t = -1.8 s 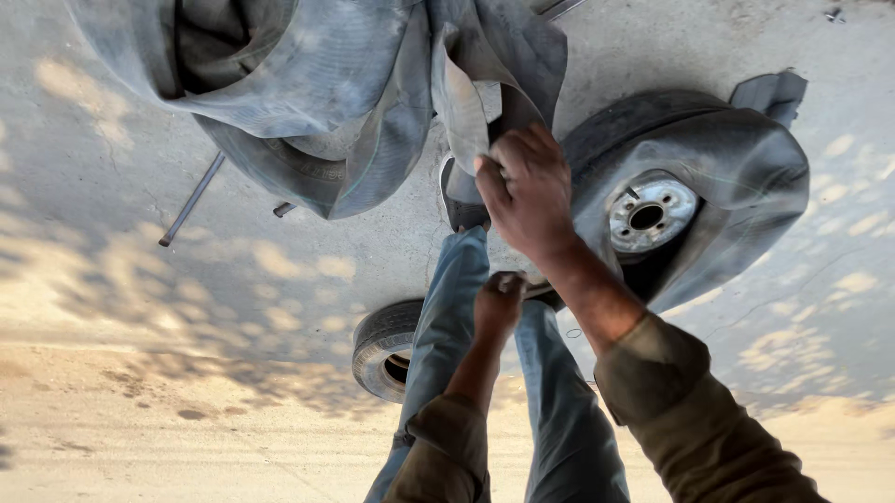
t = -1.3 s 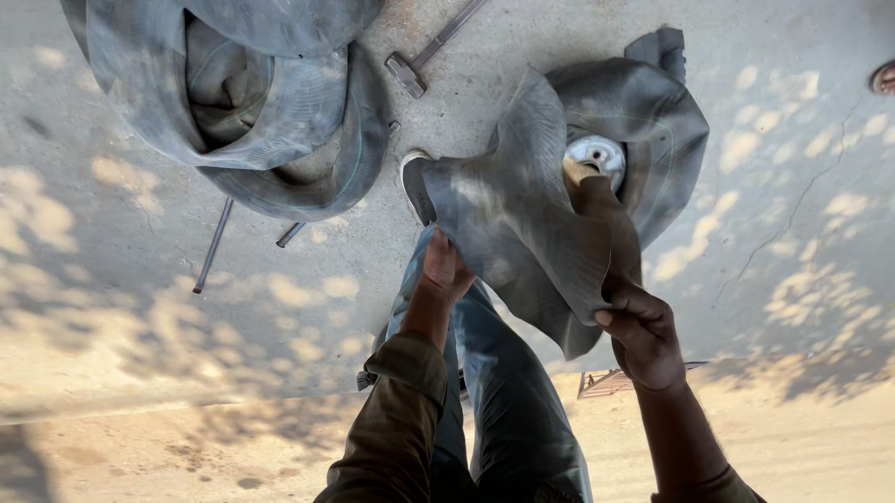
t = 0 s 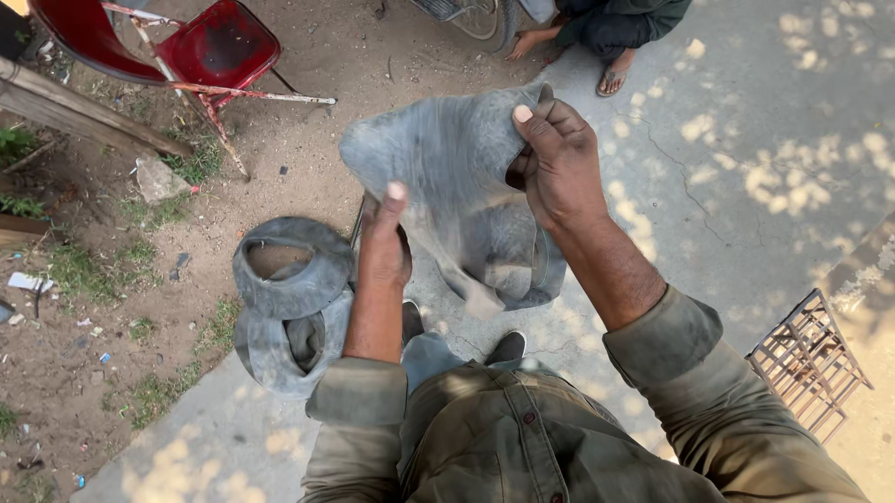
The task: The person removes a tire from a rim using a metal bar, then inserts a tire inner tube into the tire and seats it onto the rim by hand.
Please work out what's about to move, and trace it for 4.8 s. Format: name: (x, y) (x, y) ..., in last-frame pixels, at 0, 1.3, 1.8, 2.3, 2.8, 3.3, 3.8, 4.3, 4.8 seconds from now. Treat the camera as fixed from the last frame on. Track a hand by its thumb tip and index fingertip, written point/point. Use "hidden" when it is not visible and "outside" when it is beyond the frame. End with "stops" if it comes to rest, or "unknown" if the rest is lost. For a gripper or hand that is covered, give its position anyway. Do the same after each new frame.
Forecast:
cut gray rubber flap: (447, 175) (398, 166) (444, 162) (467, 196) (458, 187) (429, 190) (469, 188) (510, 178) (555, 158)
left hand: (413, 196)/(395, 167) (317, 110)/(372, 108) (364, 75)/(422, 72) (420, 166)/(438, 160) (405, 162)/(428, 151) (404, 132)/(428, 135) (463, 130)/(476, 126) (516, 152)/(527, 143) (551, 136)/(561, 135)
right hand: (524, 111)/(528, 124) (507, 78)/(478, 79) (503, 184)/(500, 174) (555, 168)/(537, 166) (540, 174)/(527, 172) (479, 182)/(472, 183) (529, 233)/(516, 237) (574, 230)/(550, 232) (561, 191)/(561, 191)

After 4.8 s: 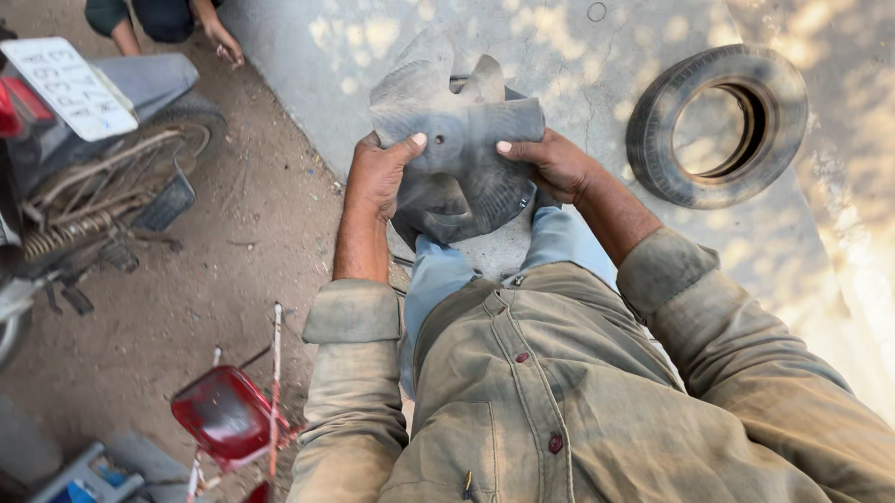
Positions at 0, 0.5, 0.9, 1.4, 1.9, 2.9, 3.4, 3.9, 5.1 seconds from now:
cut gray rubber flap: (450, 140) (391, 144) (382, 139) (415, 83) (458, 182) (473, 199) (468, 191) stops
left hand: (422, 141)/(416, 120) (354, 125)/(357, 108) (358, 129)/(362, 114) (416, 101)/(415, 109) (456, 217)/(461, 204) (465, 222)/(464, 214) (468, 213)/(468, 199) (459, 201)/(460, 186) (462, 208)/(462, 198)
right hand: (504, 148)/(490, 136) (465, 155)/(463, 151) (537, 209)/(532, 211) (546, 239)/(542, 243) (477, 248)/(476, 254) (498, 203)/(499, 210) (481, 208)/(482, 215) (472, 203)/(476, 207) (469, 212)/(478, 223)

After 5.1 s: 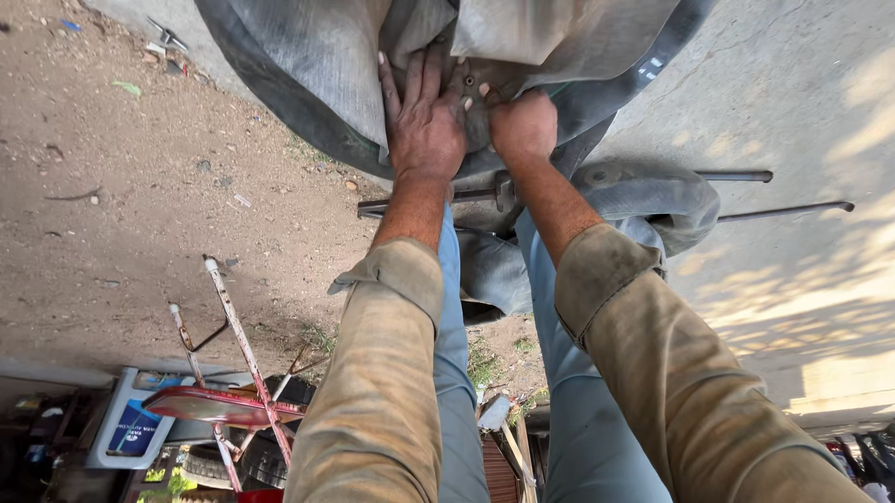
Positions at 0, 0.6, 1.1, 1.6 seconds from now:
cut gray rubber flap: (461, 49) (466, 28) (457, 46) (453, 37)
right hand: (483, 91)/(508, 109) (488, 134)/(514, 117) (479, 95)/(482, 77) (469, 78)/(464, 42)

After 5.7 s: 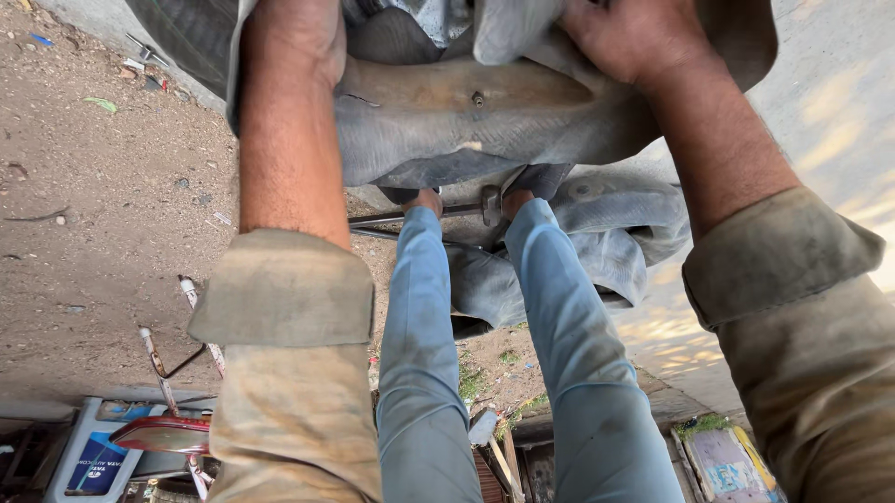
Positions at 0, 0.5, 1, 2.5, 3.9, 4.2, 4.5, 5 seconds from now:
cut gray rubber flap: hidden hidden (471, 93) (423, 129) (449, 129) (445, 90) (425, 91) (443, 108)
black inner tube with green stripe: (189, 42) (189, 42) (189, 42) (189, 42) (189, 42) (404, 160) (399, 167) (423, 174)

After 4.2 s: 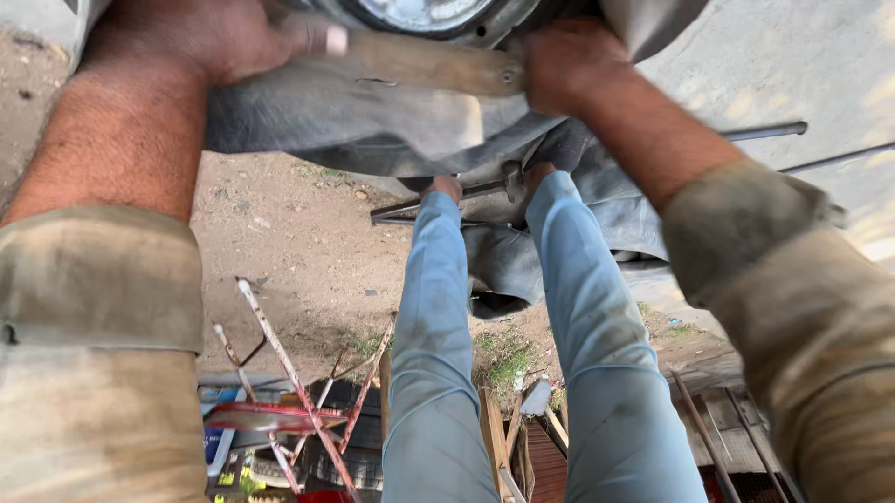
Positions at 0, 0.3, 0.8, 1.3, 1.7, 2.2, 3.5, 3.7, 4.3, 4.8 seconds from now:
cut gray rubber flap: (427, 81) (409, 84) (432, 98) (424, 115) (406, 103) (415, 104) (468, 105) (471, 101) (446, 106) (468, 95)
black inner tube with green stripe: (406, 154) (380, 160) (395, 171) (425, 169) (439, 158) (432, 164) (302, 185) (291, 182) (125, 135) (161, 141)
left hand: (320, 40)/(263, 3) (314, 67)/(282, 0) (375, 65)/(376, 58) (336, 120)/(309, 32) (279, 32)/outside (324, 76)/(312, 73) (441, 118)/(435, 76) (439, 110)/(433, 64) (386, 141)/(391, 94) (398, 52)/(372, 23)
right hand: (548, 98)/(534, 77) (539, 83)/(522, 67) (531, 91)/(513, 58) (531, 109)/(510, 84) (523, 111)/(506, 71) (517, 111)/(501, 65) (525, 122)/(506, 69) (527, 117)/(507, 67) (521, 117)/(503, 60) (521, 90)/(504, 45)

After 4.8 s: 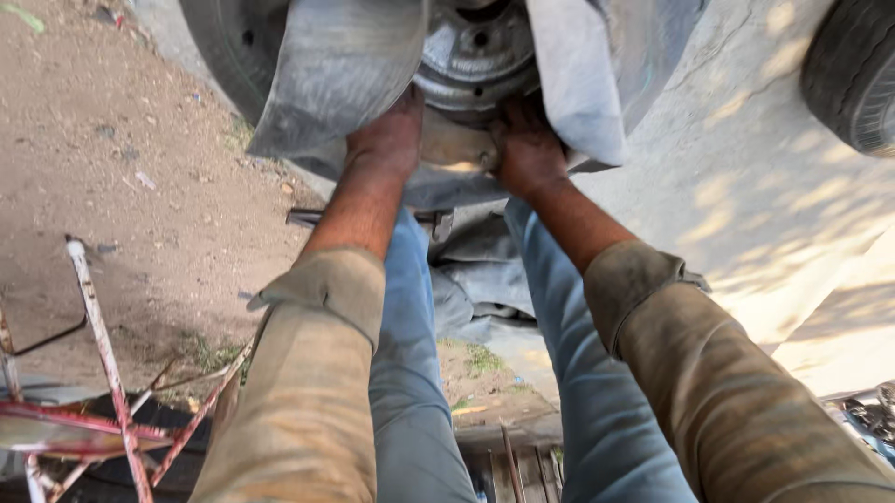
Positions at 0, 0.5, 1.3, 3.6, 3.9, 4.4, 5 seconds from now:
cut gray rubber flap: (454, 140) (451, 141) (506, 132) (448, 153) (458, 161) (458, 113) (433, 110)
black inner tube with green stripe: (245, 77) (246, 64) (316, 105) (427, 191) (446, 196) (450, 160) (444, 162)
left hand: (413, 81)/(396, 46) (406, 116)/(407, 56) (509, 191)/(468, 110) (461, 125)/(432, 41) (415, 127)/(411, 116) (427, 116)/(420, 112) (493, 238)/(498, 216)
right hand: (495, 152)/(493, 113) (498, 164)/(495, 107) (579, 117)/(561, 91) (501, 180)/(495, 138) (516, 169)/(516, 153) (512, 128)/(501, 86) (514, 116)/(504, 90)

